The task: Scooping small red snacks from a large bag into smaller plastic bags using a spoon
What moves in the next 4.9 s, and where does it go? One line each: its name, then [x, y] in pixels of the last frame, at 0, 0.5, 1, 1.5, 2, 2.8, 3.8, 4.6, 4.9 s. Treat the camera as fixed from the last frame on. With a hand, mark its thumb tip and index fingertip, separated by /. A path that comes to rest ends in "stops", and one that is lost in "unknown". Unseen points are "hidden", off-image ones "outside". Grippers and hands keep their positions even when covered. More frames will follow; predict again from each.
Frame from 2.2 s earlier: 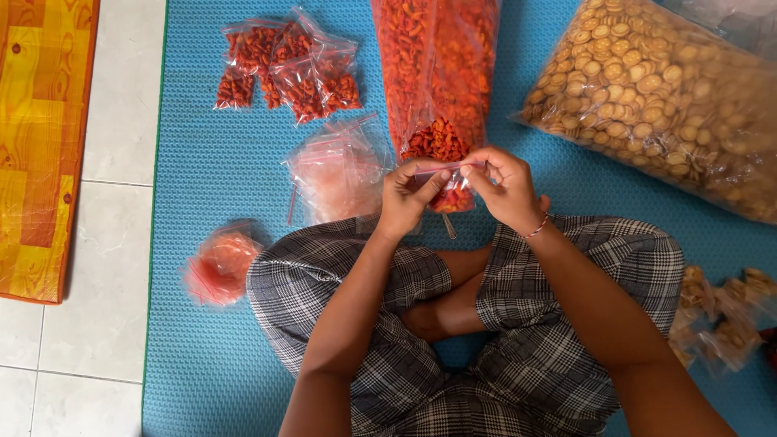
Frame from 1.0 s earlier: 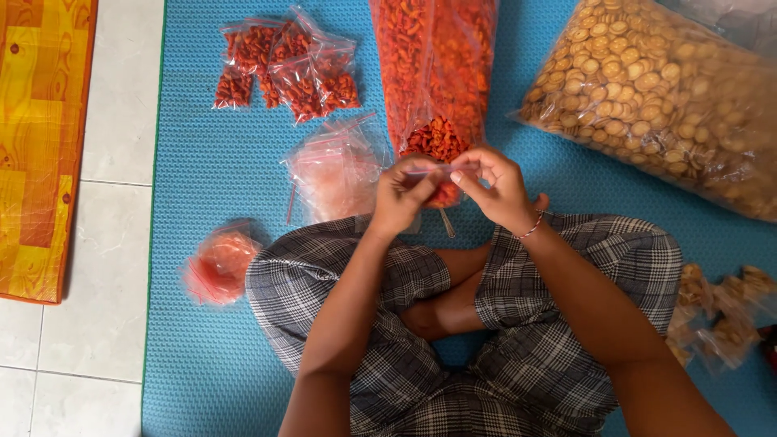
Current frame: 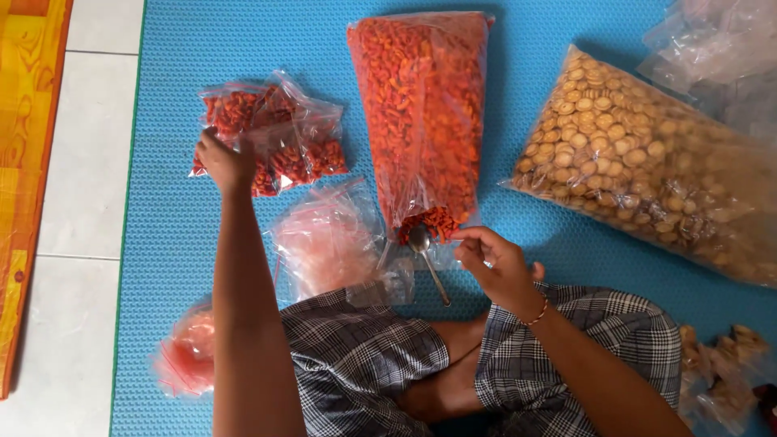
small clear zip bag: hidden [329, 204] [415, 304] [452, 274] [449, 275] [448, 295] [457, 298] [390, 289] [393, 294]
metal spoon: [429, 260] [429, 260] [429, 260] [429, 260] [429, 260] [429, 260] hidden [434, 248] [446, 252]
left hand: [243, 137]/[216, 131] [328, 191]/[320, 189] [417, 291]/[414, 290] [435, 276]/[431, 271] [468, 286]/[456, 288] [453, 281]/[446, 285] [471, 336]/[464, 258] [426, 296]/[384, 251] [430, 307]/[391, 259]
right hand: [459, 251]/[454, 236] [459, 250]/[459, 237] [449, 281]/[458, 240] [485, 256]/[491, 250] [465, 265]/[465, 258] [454, 278]/[456, 271] [464, 288]/[460, 295] [442, 278]/[452, 277] [464, 274]/[460, 272]

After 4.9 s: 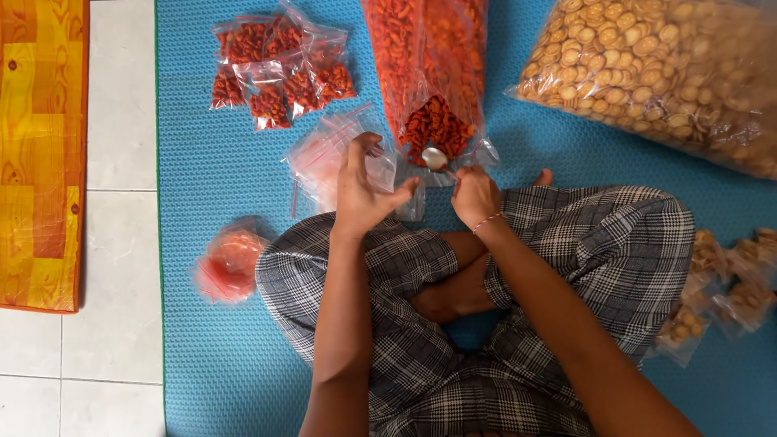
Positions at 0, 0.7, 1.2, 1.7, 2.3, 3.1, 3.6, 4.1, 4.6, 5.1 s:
small clear zip bag: [382, 172] [386, 173] [398, 175] [432, 179] [380, 167] [371, 165] [388, 170] [398, 173] [430, 178] [397, 172]
metal spoon: [444, 168] [446, 174] [449, 169] [499, 194] [471, 177] [437, 165] [436, 167] [444, 172] [475, 216] [468, 186]
left hand: [418, 182]/[377, 139] [413, 178]/[381, 145] [423, 186]/[399, 153] [451, 193]/[427, 155] [404, 168]/[373, 139] [399, 169]/[367, 137] [413, 180]/[384, 144] [421, 184]/[395, 150] [447, 194]/[428, 158] [415, 184]/[392, 156]
right hand: [461, 182]/[459, 183] [450, 182]/[449, 179] [451, 174]/[451, 170] [487, 184]/[481, 181] [485, 180]/[481, 174] [451, 179]/[450, 177] [451, 178]/[451, 176] [454, 178]/[454, 173] [479, 201]/[472, 193] [490, 183]/[488, 174]

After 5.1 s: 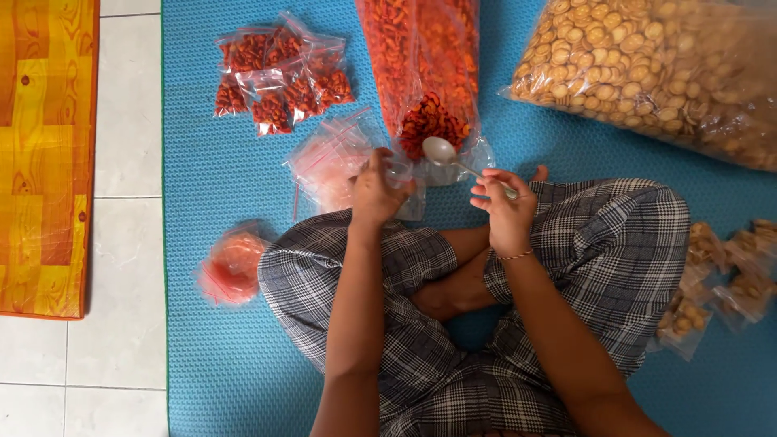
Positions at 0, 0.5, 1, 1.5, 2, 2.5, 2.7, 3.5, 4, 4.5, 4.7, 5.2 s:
small clear zip bag: [397, 172] [402, 181] [403, 182] [419, 181] [414, 177] [391, 166] [391, 166] [418, 178] [395, 168] stops
metal spoon: [461, 165] [447, 169] [446, 171] [466, 172] [449, 189] [445, 172] [441, 174] [452, 180] [459, 157] [441, 168] [438, 168] [449, 169]
left hand: [415, 184]/[392, 157] [415, 191]/[396, 164] [417, 190]/[396, 164] [435, 191]/[417, 161] [432, 187]/[413, 158] [410, 174]/[384, 151] [411, 175]/[385, 152] [431, 189]/[415, 158] [409, 179]/[387, 150] stops
right hand: [488, 180]/[486, 172] [463, 173]/[462, 169] [468, 177]/[464, 173] [504, 171]/[495, 170] [464, 199]/[455, 192] [466, 182]/[459, 175] [463, 182]/[456, 176] [485, 179]/[473, 176] [490, 175]/[481, 167] [464, 173]/[456, 169] [463, 174]/[455, 170] [476, 176]/[467, 170]

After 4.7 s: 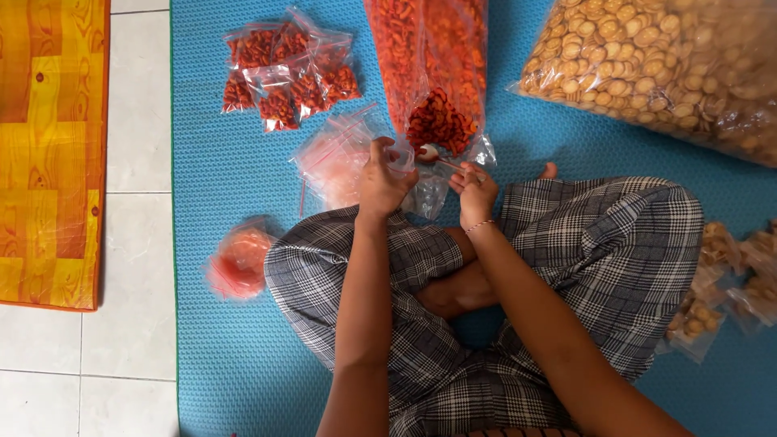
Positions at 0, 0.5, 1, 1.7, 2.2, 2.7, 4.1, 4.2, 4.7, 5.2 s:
small clear zip bag: [399, 159] [403, 162] [419, 169] [405, 162] [404, 162] [408, 163] [417, 160] [420, 162] stops
metal spoon: [447, 163] [457, 164] [452, 173] [451, 155] [451, 160] [453, 159] [442, 56] hidden hidden hidden
left hand: [416, 173]/[392, 145] [414, 177]/[395, 147] [429, 184]/[413, 154] [417, 174]/[396, 147] [414, 175]/[394, 147] [418, 176]/[397, 149] [432, 171]/[408, 144] [434, 173]/[411, 145] [436, 173]/[413, 143] [440, 175]/[408, 137]
right hand: [472, 169]/[464, 164] [485, 170]/[476, 164] [474, 174]/[465, 169] [468, 158]/[463, 153] [476, 165]/[470, 161] [482, 163]/[473, 158] [436, 67]/[439, 38] [438, 55]/[441, 56] [445, 88]/[436, 58] [451, 122]/[444, 98]

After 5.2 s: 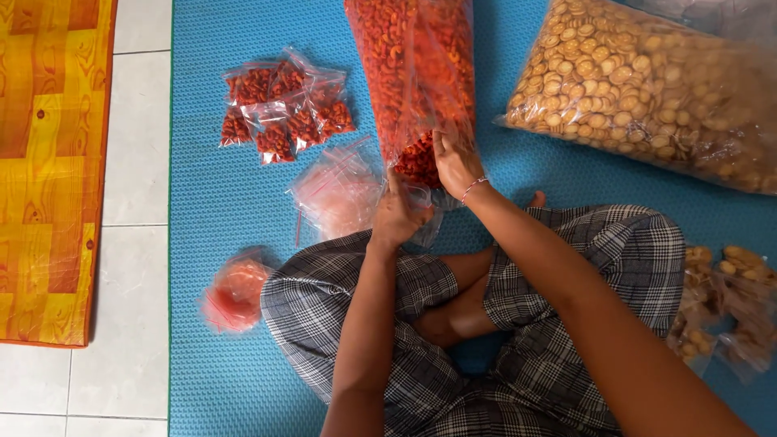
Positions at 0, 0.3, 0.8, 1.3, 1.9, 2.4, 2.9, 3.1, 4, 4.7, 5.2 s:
small clear zip bag: [419, 198] [416, 199] [419, 199] [422, 207] [422, 213] [420, 213] [419, 212] [419, 211] [419, 207] [420, 212] [420, 214]
metal spoon: hidden hidden [424, 150] [466, 195] [452, 181] [462, 178] [461, 178] [464, 177] [441, 212] [458, 181] [455, 178]
left hand: [434, 207]/[403, 171] [436, 208]/[406, 170] [433, 213]/[397, 168] [436, 218]/[408, 176] [440, 226]/[418, 195] [438, 225]/[414, 194] [434, 226]/[411, 196] [435, 224]/[411, 196] [437, 214]/[414, 190] [437, 223]/[414, 197] [437, 223]/[414, 198]
right hand: [444, 155]/[435, 132] [447, 161]/[437, 135] [438, 180]/[426, 154] [478, 210]/[471, 199] [461, 195]/[460, 184] [481, 187]/[481, 180] [481, 185]/[478, 180] [487, 183]/[483, 179] [445, 212]/[437, 206] [480, 185]/[474, 180] [473, 183]/[468, 177]

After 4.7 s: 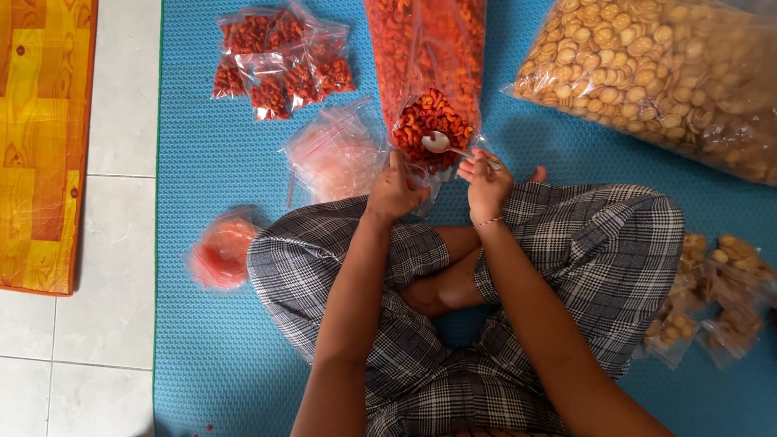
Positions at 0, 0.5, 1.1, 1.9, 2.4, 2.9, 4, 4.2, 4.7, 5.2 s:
small clear zip bag: [416, 180] [416, 182] [416, 182] [416, 180] [416, 177] [391, 163] [412, 177] [421, 179] [407, 171] [402, 172]
metal spoon: [458, 151] [455, 148] [461, 147] [468, 147] [440, 170] [472, 170] [470, 164] [465, 169] [463, 174] [455, 181]
left hand: [433, 192]/[411, 164] [433, 192]/[411, 165] [434, 193]/[410, 165] [435, 192]/[410, 166] [430, 188]/[413, 161] [409, 170]/[382, 146] [427, 186]/[407, 160] [433, 189]/[413, 161] [423, 180]/[402, 159] [417, 182]/[399, 161]
right hand: [481, 156]/[475, 151] [474, 154]/[469, 147] [490, 152]/[480, 148] [500, 150]/[489, 147] [449, 167]/[443, 163] [493, 163]/[484, 166] [506, 159]/[503, 157] [500, 161]/[489, 164] [491, 182]/[481, 176] [475, 187]/[470, 181]

